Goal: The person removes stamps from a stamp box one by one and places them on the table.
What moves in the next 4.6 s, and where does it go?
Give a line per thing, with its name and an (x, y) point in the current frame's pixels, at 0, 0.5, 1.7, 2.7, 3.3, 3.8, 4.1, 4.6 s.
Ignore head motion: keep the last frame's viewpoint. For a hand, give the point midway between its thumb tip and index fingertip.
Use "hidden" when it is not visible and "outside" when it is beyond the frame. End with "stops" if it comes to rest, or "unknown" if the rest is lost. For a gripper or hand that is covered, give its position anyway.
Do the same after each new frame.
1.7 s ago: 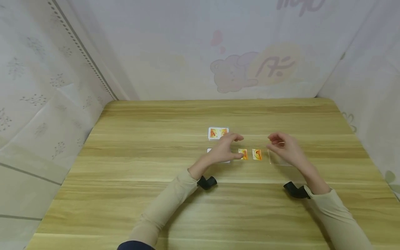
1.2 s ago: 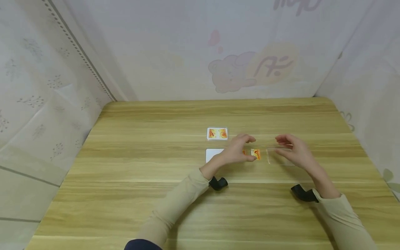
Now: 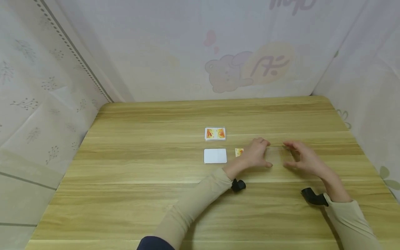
clear plastic box lid: (278, 156) (278, 155) (281, 150) (258, 146) (243, 148) (228, 149) (222, 150) (215, 152)
left hand: (267, 155) (266, 155) (267, 148) (244, 145) (229, 146) (217, 148) (210, 150) (203, 153)
right hand: (281, 155) (281, 156) (285, 152) (264, 148) (247, 148) (234, 150) (228, 151) (220, 154)

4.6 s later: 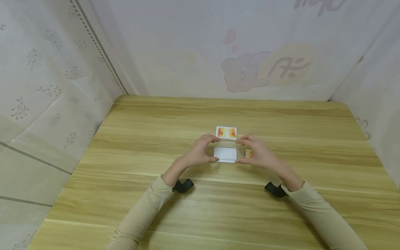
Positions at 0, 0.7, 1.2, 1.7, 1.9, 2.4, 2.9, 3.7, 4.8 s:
right hand: (231, 153) (227, 156) stops

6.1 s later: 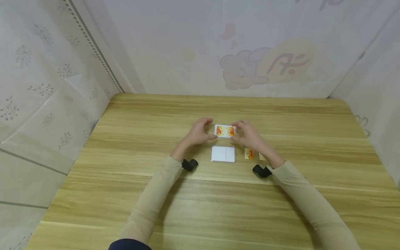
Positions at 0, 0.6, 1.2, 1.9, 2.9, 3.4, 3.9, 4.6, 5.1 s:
clear plastic box lid: (225, 131) (225, 131) (225, 130) (225, 129) (236, 129) (244, 129) (252, 129) (267, 130) (274, 132)
right hand: (226, 133) (225, 132) (224, 132) (225, 131) (239, 131) (248, 132) (257, 132) (269, 133) (276, 135)

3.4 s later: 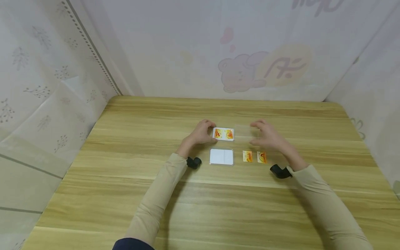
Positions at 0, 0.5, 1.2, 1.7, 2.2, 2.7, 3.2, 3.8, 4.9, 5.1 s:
clear plastic box lid: (242, 131) (250, 131) (265, 133) (272, 135) (280, 135) (281, 137) stops
right hand: (246, 134) (255, 135) (267, 135) (273, 137) (281, 138) (283, 139) (283, 139) (276, 136) (245, 131) (239, 132)

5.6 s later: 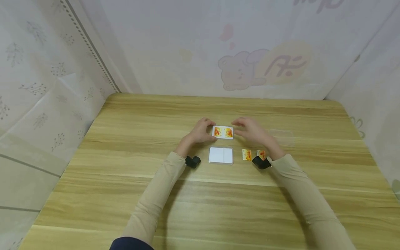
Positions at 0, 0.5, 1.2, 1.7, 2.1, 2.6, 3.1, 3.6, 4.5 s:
yellow and orange stamp: (228, 133) (228, 133) (228, 132) (228, 132) (228, 132) (229, 131) (235, 130) (240, 131) (253, 133)
right hand: (229, 128) (224, 129) (224, 131) (225, 131) (225, 130) (227, 127) (233, 126) (238, 127) (251, 129)

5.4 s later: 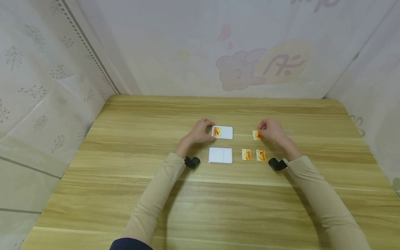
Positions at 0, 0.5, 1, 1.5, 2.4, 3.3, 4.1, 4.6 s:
yellow and orange stamp: (217, 131) (217, 131) (217, 131) (217, 131) (217, 131) (217, 131) (217, 132) (226, 133)
right hand: (256, 131) (255, 130) (242, 129) (228, 128) (217, 129) (215, 131) (214, 129) (220, 127)

